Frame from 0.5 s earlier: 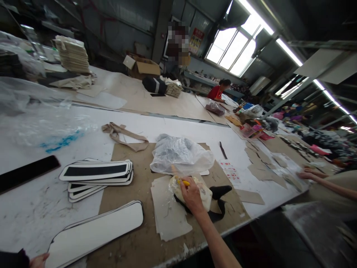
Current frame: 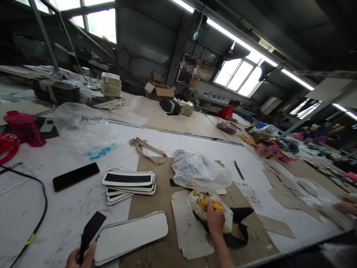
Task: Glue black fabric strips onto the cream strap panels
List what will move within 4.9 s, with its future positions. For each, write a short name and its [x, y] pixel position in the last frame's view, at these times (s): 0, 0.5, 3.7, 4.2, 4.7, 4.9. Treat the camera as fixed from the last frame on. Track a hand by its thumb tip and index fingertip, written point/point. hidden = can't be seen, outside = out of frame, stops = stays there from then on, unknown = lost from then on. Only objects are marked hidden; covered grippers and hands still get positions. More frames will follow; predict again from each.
yellow-handled glue brush: [209, 203] [211, 221] hidden hidden [179, 221] [159, 233]
folded black fabric strip: hidden [91, 240] hidden hidden hidden outside
long black fabric strip: [235, 240] [235, 240] hidden hidden [171, 213] [163, 235]
right hand: [209, 200]/[207, 202] [210, 214]/[210, 218] unknown

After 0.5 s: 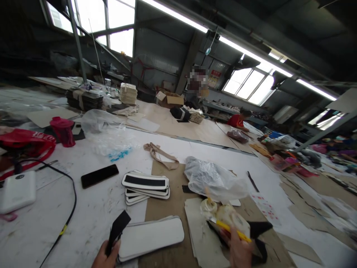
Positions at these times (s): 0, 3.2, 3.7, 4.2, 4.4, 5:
yellow-handled glue brush: [228, 227] hidden hidden [203, 221] [182, 231] [150, 223]
folded black fabric strip: [117, 231] hidden hidden hidden [98, 252] [113, 237]
long black fabric strip: [254, 255] hidden hidden [186, 216] [177, 237] [154, 240]

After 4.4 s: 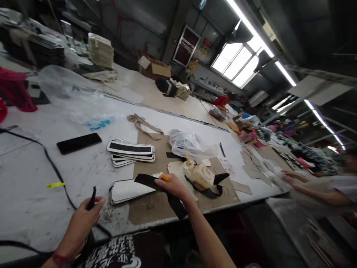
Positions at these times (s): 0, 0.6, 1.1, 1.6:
yellow-handled glue brush: [166, 178] [139, 178] [136, 179] [161, 175]
folded black fabric strip: [91, 200] [104, 190] [107, 188] [108, 188]
long black fabric strip: [162, 189] [141, 188] [140, 188] [136, 185]
left hand: [107, 196]/[102, 198] [114, 187]/[110, 192] [116, 187]/[111, 192] [117, 188]/[110, 193]
right hand: [156, 180]/[163, 185] [134, 186]/[139, 188] [131, 187]/[137, 188] [160, 176]/[162, 176]

